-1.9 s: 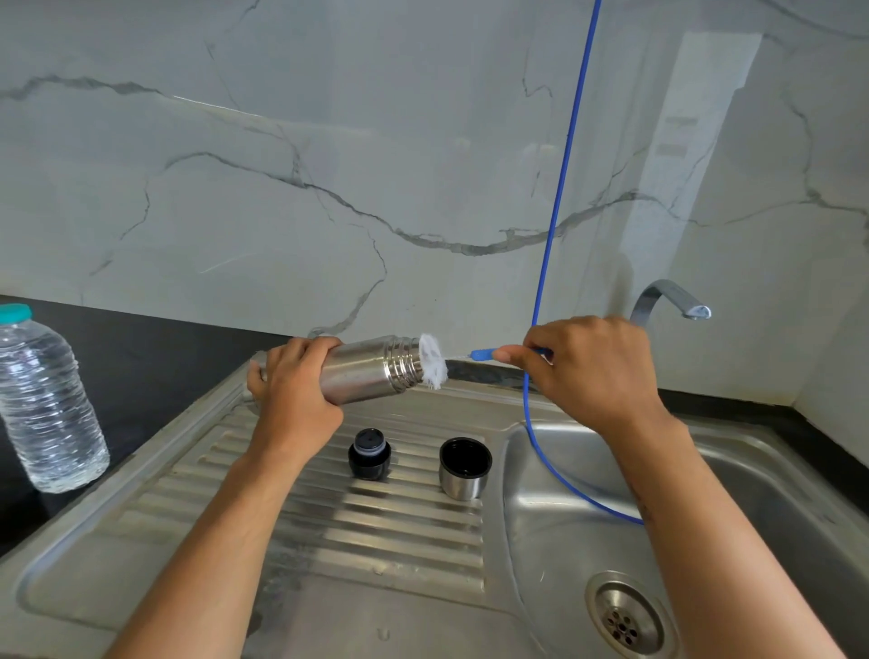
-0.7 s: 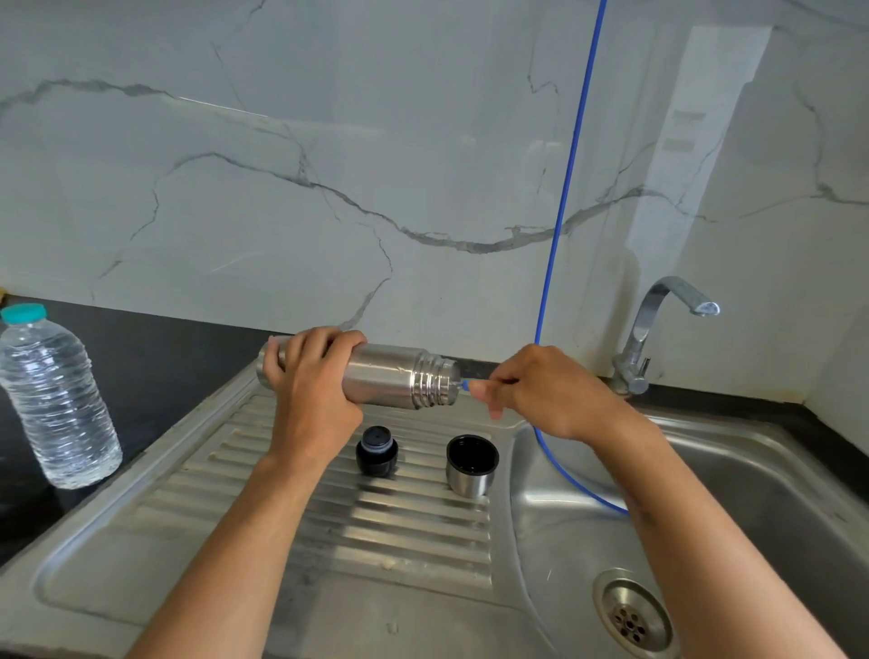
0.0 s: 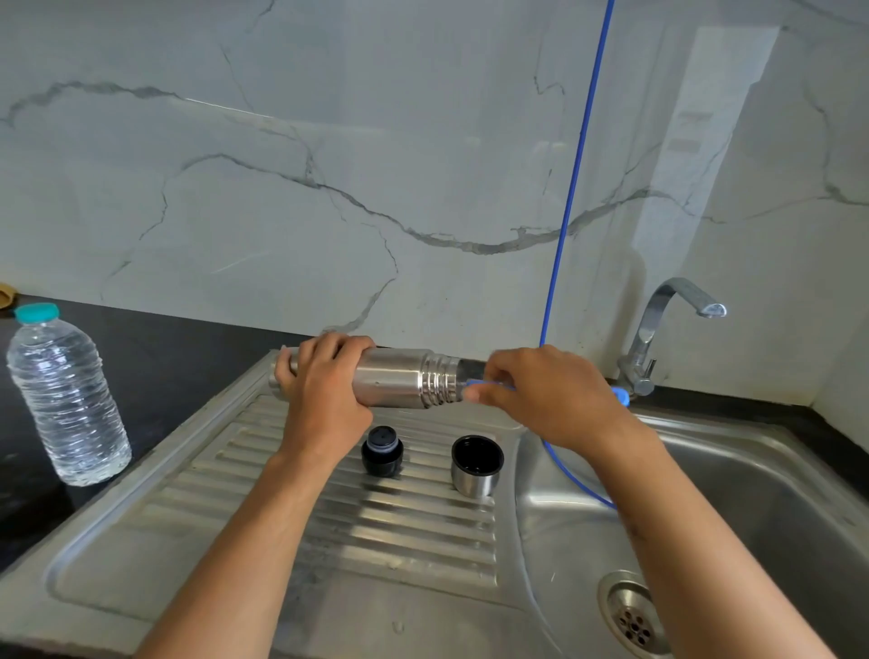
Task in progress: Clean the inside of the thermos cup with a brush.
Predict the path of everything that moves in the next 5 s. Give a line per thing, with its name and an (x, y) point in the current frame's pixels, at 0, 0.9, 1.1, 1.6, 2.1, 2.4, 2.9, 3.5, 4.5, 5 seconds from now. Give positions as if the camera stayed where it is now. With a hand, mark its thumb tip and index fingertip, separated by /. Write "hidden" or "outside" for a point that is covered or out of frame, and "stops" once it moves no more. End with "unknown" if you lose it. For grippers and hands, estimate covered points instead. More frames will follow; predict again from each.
blue and white bottle brush: (468, 385) (464, 364) (466, 392) (466, 387) (463, 396) (469, 378) (478, 383) (478, 368) (485, 380) (486, 371)
left hand: (348, 414)/(370, 352) (341, 408)/(356, 346) (350, 415)/(373, 353) (354, 418)/(373, 355) (346, 417)/(367, 359) (355, 418)/(374, 359) (356, 415)/(377, 352) (340, 404)/(354, 342) (357, 410)/(376, 350) (359, 408)/(380, 348)
right hand: (466, 384)/(494, 395) (464, 376)/(501, 377) (469, 376)/(500, 415) (474, 377)/(490, 405) (468, 386)/(487, 417) (465, 370)/(491, 376) (470, 370)/(491, 391) (507, 358)/(524, 375) (467, 367)/(505, 389) (489, 364)/(528, 392)

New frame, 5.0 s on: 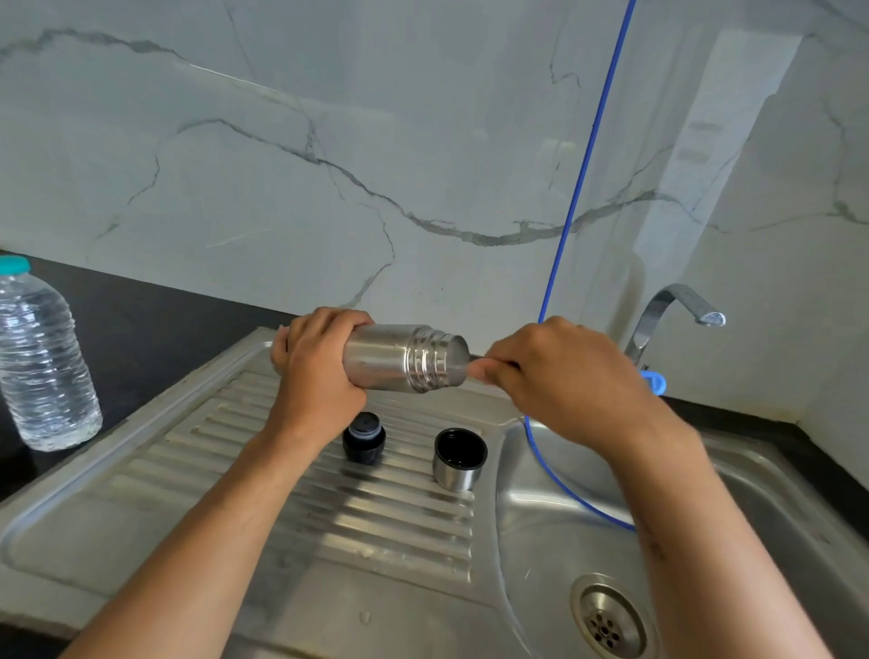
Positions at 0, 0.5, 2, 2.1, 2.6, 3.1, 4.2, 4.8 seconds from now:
stainless steel thermos: (368, 356) (354, 356) (356, 357) (351, 359) (353, 364) (363, 360) (348, 357) (351, 354)
blue and white bottle brush: (477, 363) (458, 356) (463, 355) (453, 353) (454, 367) (467, 368) (464, 358) (476, 359)
left hand: (343, 392)/(369, 332) (331, 389)/(352, 329) (331, 391)/(359, 334) (328, 392)/(355, 335) (329, 395)/(357, 335) (340, 396)/(369, 334) (329, 388)/(352, 329) (331, 388)/(352, 328)
right hand: (480, 355)/(518, 388) (474, 342)/(492, 345) (473, 358)/(492, 376) (464, 356)/(486, 374) (451, 364)/(465, 365) (462, 360)/(471, 372) (490, 347)/(495, 356) (500, 347)/(508, 361)

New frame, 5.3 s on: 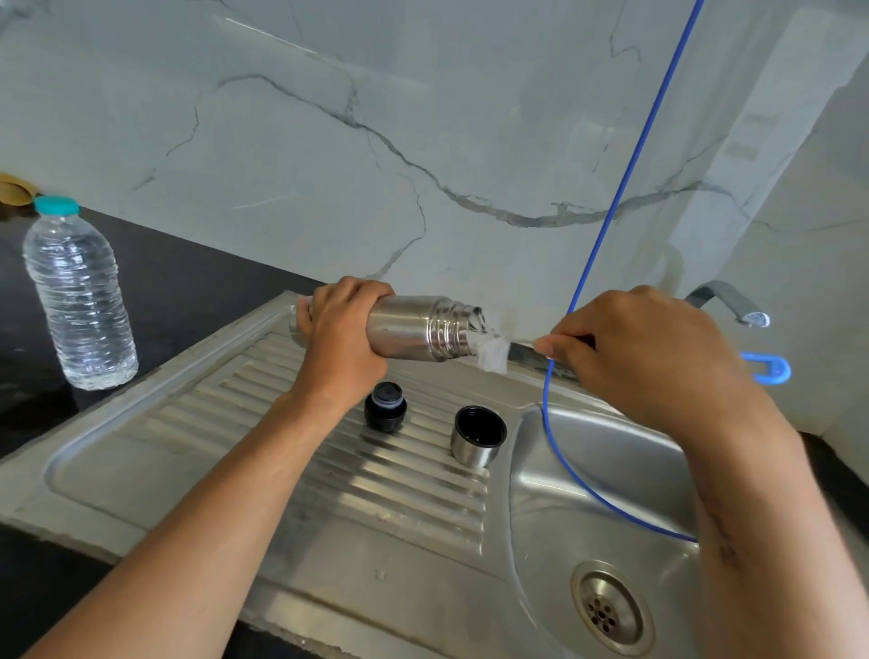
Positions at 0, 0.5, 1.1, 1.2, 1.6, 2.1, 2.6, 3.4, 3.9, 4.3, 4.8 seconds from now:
stainless steel thermos: (386, 326) (392, 325) (381, 325) (382, 324) (360, 321) (364, 321) (360, 325) (355, 328) (358, 327) (355, 327) (326, 312)
blue and white bottle brush: (512, 344) (499, 344) (515, 319) (516, 303) (555, 262) (575, 290) (571, 278) (564, 271) (579, 274) (587, 291) (616, 294)
left hand: (370, 356)/(395, 301) (376, 360)/(403, 305) (365, 360)/(381, 299) (364, 361)/(380, 301) (350, 356)/(356, 300) (350, 357)/(360, 300) (350, 356)/(356, 301) (349, 356)/(350, 302) (352, 357)/(355, 302) (345, 357)/(349, 303) (329, 342)/(315, 293)
right hand: (536, 326)/(545, 348) (510, 340)/(517, 352) (532, 306)/(567, 316) (515, 290)/(552, 294) (587, 245)/(609, 260) (608, 271)/(657, 297) (605, 256)/(633, 290) (594, 268)/(608, 269) (607, 258)/(643, 291) (625, 276)/(655, 318) (650, 292)/(657, 333)

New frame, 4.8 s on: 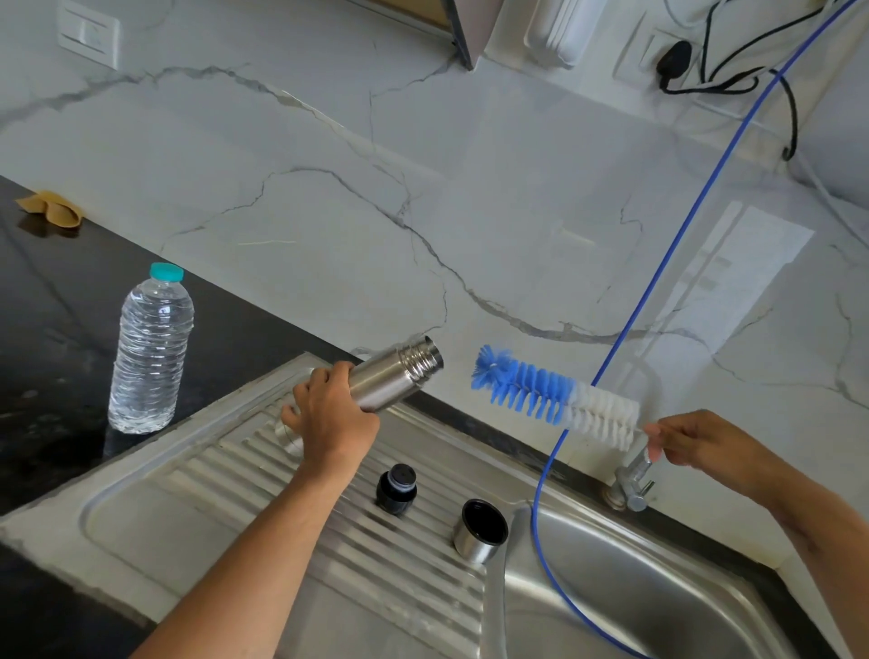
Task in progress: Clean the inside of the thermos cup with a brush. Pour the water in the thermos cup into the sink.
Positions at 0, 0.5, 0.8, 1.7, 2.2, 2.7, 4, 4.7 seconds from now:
stainless steel thermos: (361, 391) (357, 365) (361, 372) (373, 375) (494, 413) (637, 595) (666, 594) (639, 617)
blue and white bottle brush: (618, 421) (454, 427) (437, 425) (424, 423) (417, 419) stops
left hand: (359, 420)/(354, 372) (361, 408)/(348, 365) (367, 412)/(357, 370) (385, 414)/(365, 366) (521, 458)/(495, 406) (524, 518)/(507, 494) (498, 525)/(482, 531) (514, 540)/(483, 535)
right hand: (646, 425)/(650, 462) (478, 437)/(487, 455) (458, 436)/(467, 448) (439, 410)/(451, 391) (480, 385)/(507, 362) (595, 582)/(626, 530) (608, 631)/(583, 563) (591, 622)/(583, 549)

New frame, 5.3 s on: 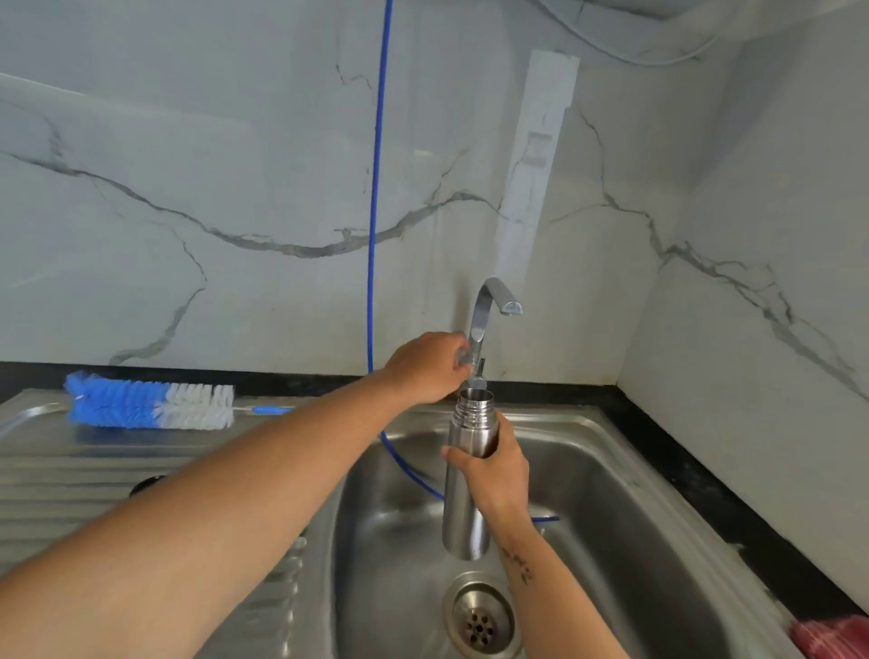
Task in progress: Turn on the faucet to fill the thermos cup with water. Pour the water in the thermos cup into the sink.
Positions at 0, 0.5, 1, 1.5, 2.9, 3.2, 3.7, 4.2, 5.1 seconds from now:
stainless steel thermos: (470, 476) (478, 476) (480, 476) (480, 475) (480, 476) (480, 476) (480, 478) (479, 476) (452, 477)
left hand: (473, 364)/(471, 349) (483, 364)/(476, 363) (462, 393)/(456, 377) (464, 395)/(454, 382) (464, 394)/(454, 383) (457, 393)/(453, 387) (470, 363)/(470, 362) (486, 365)/(485, 362) outside
right hand: (446, 453)/(479, 412) (453, 452)/(491, 414) (452, 451)/(494, 414) (452, 452)/(494, 414) (452, 452)/(494, 416) (451, 452)/(491, 416) (453, 451)/(492, 418) (453, 451)/(493, 419) (428, 468)/(468, 447)

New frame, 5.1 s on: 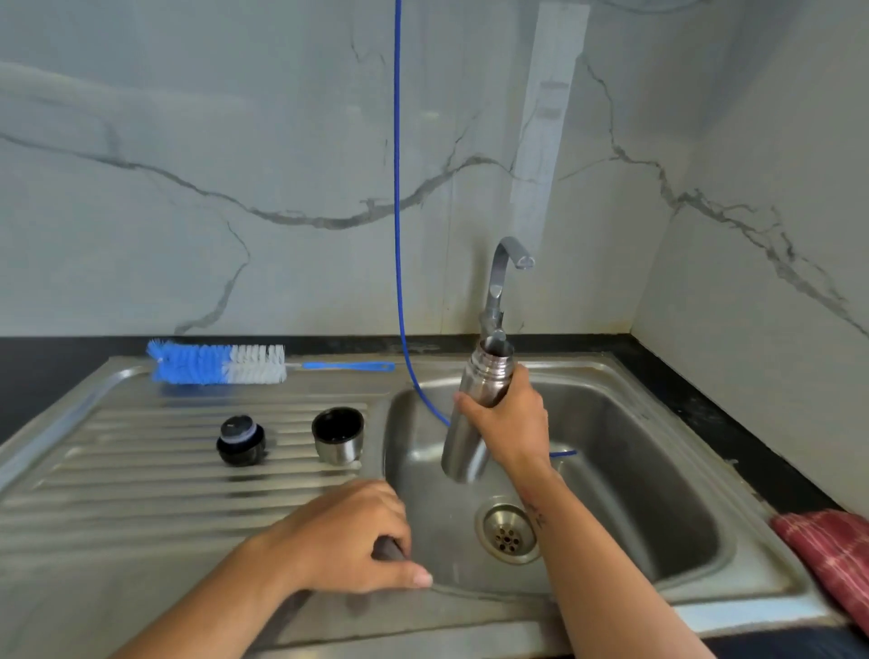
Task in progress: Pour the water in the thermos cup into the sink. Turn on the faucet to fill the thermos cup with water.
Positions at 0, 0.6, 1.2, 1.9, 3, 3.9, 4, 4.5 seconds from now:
stainless steel thermos: (478, 412) (460, 434) (463, 420) (529, 430) (528, 388) (530, 414) (529, 426) (443, 427)
left hand: (431, 578)/(402, 559) (429, 578)/(406, 562) (430, 578)/(402, 563) (428, 577)/(400, 562) (426, 578)/(398, 562) (425, 578)/(398, 562) (425, 576)/(399, 560) (385, 474)/(369, 481)
right hand: (457, 404)/(491, 387) (441, 410)/(475, 390) (440, 411)/(474, 386) (494, 458)/(473, 406) (494, 442)/(459, 399) (504, 464)/(468, 417) (495, 467)/(469, 415) (419, 412)/(444, 367)

